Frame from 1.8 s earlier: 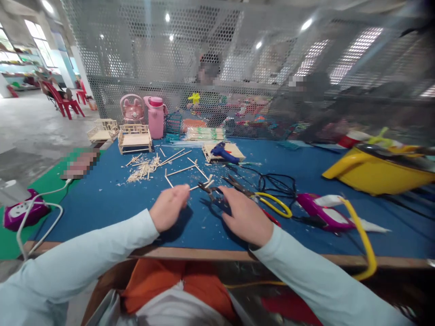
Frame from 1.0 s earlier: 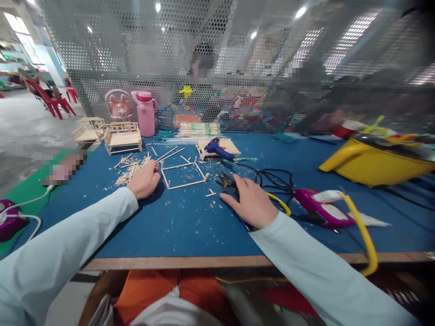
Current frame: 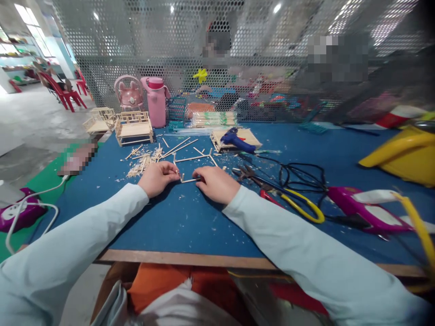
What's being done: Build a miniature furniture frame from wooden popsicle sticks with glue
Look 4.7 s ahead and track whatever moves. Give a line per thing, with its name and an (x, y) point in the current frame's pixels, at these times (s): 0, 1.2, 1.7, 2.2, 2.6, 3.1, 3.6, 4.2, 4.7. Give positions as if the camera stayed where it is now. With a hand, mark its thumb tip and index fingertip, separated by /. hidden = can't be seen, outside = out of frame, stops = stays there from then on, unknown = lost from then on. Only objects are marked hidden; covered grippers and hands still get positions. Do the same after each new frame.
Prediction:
short wooden stick piece: (228, 190) (228, 190) (228, 190) (228, 190) (228, 190) (218, 188) (192, 170) (185, 177) (186, 176)
right hand: (198, 180)/(194, 179) (194, 179)/(191, 181) (250, 172)/(250, 174) (254, 175)/(252, 177) (240, 188)/(235, 191) (223, 186)/(224, 192) (190, 171)/(192, 168) (186, 179)/(187, 180) (185, 181)/(185, 180)

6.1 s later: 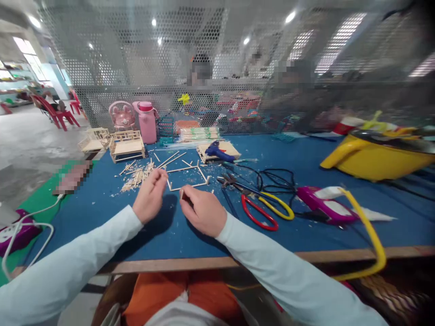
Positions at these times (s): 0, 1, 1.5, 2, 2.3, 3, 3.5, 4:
blue-handled cutting pliers: (227, 185) (228, 186) (266, 166) (234, 181) (248, 170) (212, 196) (212, 195) (206, 199)
short wooden stick piece: hidden (198, 198) (208, 178) (209, 208) (192, 184) (191, 186) (191, 187) hidden
right hand: (183, 200)/(181, 201) (229, 203)/(237, 206) (265, 190)/(270, 180) (221, 200)/(217, 184) (231, 203)/(224, 168) (231, 216)/(208, 188) (230, 216)/(209, 189) (223, 212)/(208, 187)

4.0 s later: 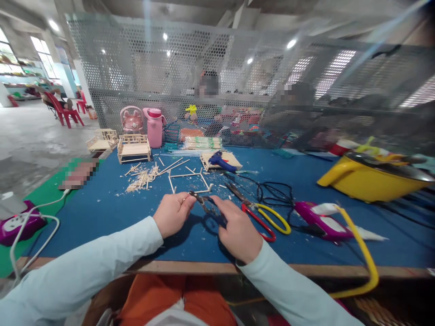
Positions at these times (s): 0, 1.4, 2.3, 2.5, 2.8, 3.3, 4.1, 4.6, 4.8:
blue-handled cutting pliers: (207, 206) (228, 194) stops
left hand: (196, 197)/(188, 217) (166, 171)/(167, 173) (179, 190)/(180, 187) (181, 197)/(183, 184) (183, 198)/(184, 182) (182, 199)/(185, 186) (178, 194)/(179, 194) (180, 199)/(183, 185) (180, 199)/(183, 185)
right hand: (223, 219)/(211, 195) (187, 194)/(187, 198) (191, 197)/(189, 198) (191, 196)/(190, 197) (191, 196)/(189, 197) (191, 197)/(189, 198) (188, 195)/(184, 196) (182, 198)/(180, 198) (180, 197)/(180, 198)

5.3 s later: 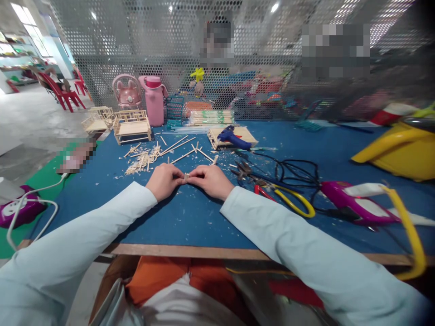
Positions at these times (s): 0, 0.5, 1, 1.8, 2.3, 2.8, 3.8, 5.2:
blue hot glue gun: (232, 138) (232, 138) (232, 138) (232, 138) (232, 138) (232, 138) (231, 137) (213, 170)
left hand: (184, 181)/(184, 180) (185, 181)/(185, 180) (185, 180)/(186, 180) (183, 179)/(182, 181) (173, 158)/(176, 169) (189, 171)/(194, 167) (178, 167)/(176, 175) (181, 171)/(180, 177)
right hand: (185, 180)/(185, 179) (186, 180)/(185, 181) (185, 179)/(184, 181) (188, 179)/(185, 182) (196, 167)/(196, 173) (188, 176)/(188, 179) (238, 150)/(236, 142) (219, 176)/(224, 184)

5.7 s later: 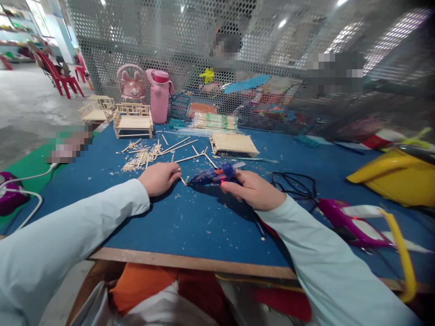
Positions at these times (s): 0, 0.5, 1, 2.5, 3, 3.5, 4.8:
rectangular wooden stick frame: (196, 168) (195, 167) (192, 167) (185, 166) (185, 166) (193, 168) (201, 166)
blue hot glue gun: (215, 177) (216, 175) (226, 172) (206, 210) (208, 210) (256, 164) (239, 141)
left hand: (181, 173)/(179, 177) (178, 175)/(182, 177) (179, 177)/(179, 178) (179, 180)/(178, 182) (178, 180)/(178, 182) (179, 179)/(179, 181) (196, 172)/(192, 170)
right hand: (220, 182)/(225, 191) (221, 181)/(227, 190) (229, 180)/(234, 189) (217, 216)/(207, 197) (218, 217)/(207, 197) (251, 172)/(258, 151) (207, 167)/(205, 168)

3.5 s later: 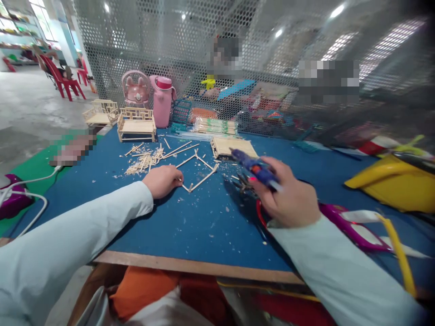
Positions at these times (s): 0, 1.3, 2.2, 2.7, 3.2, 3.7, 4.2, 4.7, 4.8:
rectangular wooden stick frame: (195, 172) (205, 171) (195, 170) stops
blue hot glue gun: (257, 169) (240, 147) stops
left hand: (181, 183)/(181, 185) (199, 177)/(195, 174) (185, 181)/(183, 182) (187, 182)/(186, 182) (189, 183)/(188, 183) (189, 183)/(188, 184) (184, 186)/(188, 184) (185, 186)/(186, 188) (186, 186)/(186, 188)
right hand: (252, 178)/(259, 157) (210, 172)/(208, 173) (195, 183)/(193, 185) (192, 182)/(190, 184) (191, 184)/(187, 185) stops

